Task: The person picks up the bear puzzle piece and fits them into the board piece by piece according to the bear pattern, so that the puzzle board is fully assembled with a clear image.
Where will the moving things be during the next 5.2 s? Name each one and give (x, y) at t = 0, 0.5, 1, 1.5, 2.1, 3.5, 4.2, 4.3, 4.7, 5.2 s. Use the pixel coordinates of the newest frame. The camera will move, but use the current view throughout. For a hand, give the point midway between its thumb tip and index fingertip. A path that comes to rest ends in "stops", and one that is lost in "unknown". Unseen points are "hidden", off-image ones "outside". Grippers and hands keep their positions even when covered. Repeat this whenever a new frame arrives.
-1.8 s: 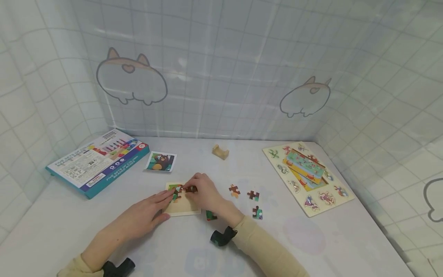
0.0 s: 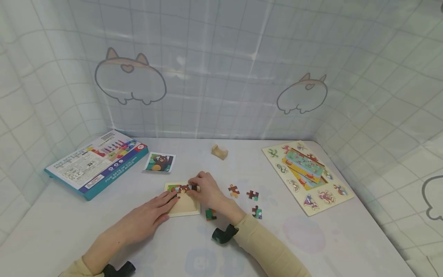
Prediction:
brown and orange center puzzle piece: (234, 190) (234, 190) (234, 190) (234, 190) (234, 190) (234, 190) (234, 188) (234, 188) (226, 188) (199, 190)
right hand: (181, 189) (181, 189) (183, 186) (213, 186) (228, 190) (230, 192) (231, 189) (231, 188) (223, 188) (196, 191)

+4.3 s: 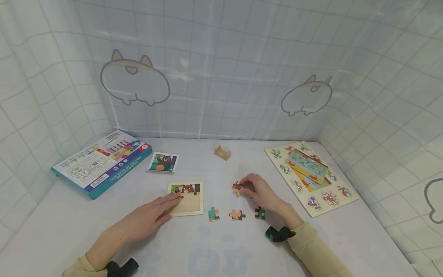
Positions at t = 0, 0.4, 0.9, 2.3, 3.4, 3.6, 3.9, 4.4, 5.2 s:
brown and orange center puzzle piece: (237, 188) (229, 188) (202, 190) (187, 196) stops
right hand: (234, 189) (226, 188) (199, 191) (182, 198) (180, 199) (181, 199) (180, 199) (187, 194) (187, 193)

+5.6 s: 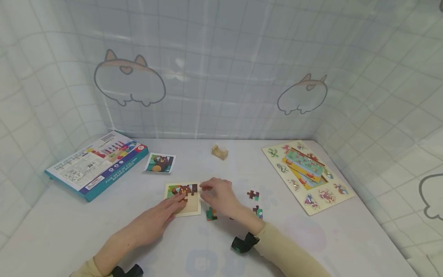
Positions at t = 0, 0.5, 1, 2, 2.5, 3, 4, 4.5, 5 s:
dark brown and teal edge puzzle piece: (253, 195) (253, 195) (253, 195) (254, 194) (253, 193) (250, 189) (208, 192) (196, 193) (194, 194)
right hand: (194, 192) (230, 187) (250, 192) (251, 198) (251, 197) (248, 194) (206, 195) (193, 195) (190, 197)

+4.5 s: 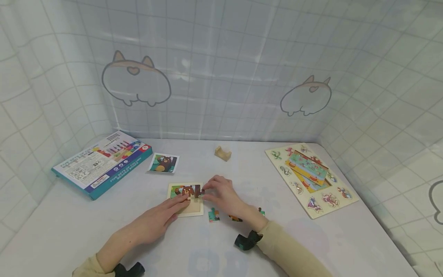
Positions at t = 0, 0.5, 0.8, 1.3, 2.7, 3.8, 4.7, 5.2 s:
teal and orange corner puzzle piece: (214, 215) (214, 215) (214, 215) (214, 215) (214, 215) (211, 213) (210, 210) (198, 204)
left hand: (177, 212) (177, 212) (176, 210) (178, 210) (183, 210) (184, 209) (176, 207) (168, 210)
right hand: (196, 196) (193, 198) (192, 199) (191, 199) (200, 200) (208, 218) (208, 215) (194, 209)

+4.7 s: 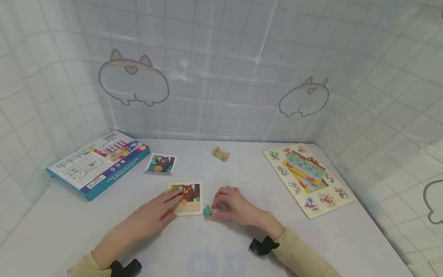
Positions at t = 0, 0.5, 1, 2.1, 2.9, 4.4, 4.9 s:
teal and orange corner puzzle piece: (208, 211) (195, 205) (175, 203) (173, 208) (175, 208) (177, 206) hidden
left hand: (174, 208) (165, 210) (165, 209) (166, 212) (166, 216) (172, 220) (172, 220)
right hand: (206, 216) (192, 210) (171, 210) (176, 203) (182, 199) (184, 196) (202, 198)

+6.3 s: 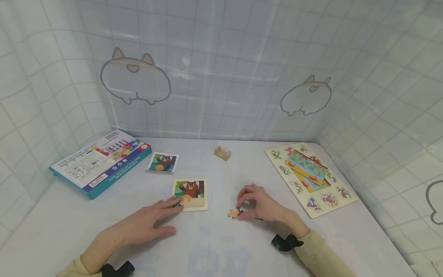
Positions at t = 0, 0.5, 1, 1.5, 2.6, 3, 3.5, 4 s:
orange and brown edge puzzle piece: (235, 214) (235, 213) (234, 210) (217, 203) (189, 201) stops
right hand: (232, 217) (233, 217) (231, 214) (214, 207) (186, 205) (185, 204) (187, 203) (188, 203)

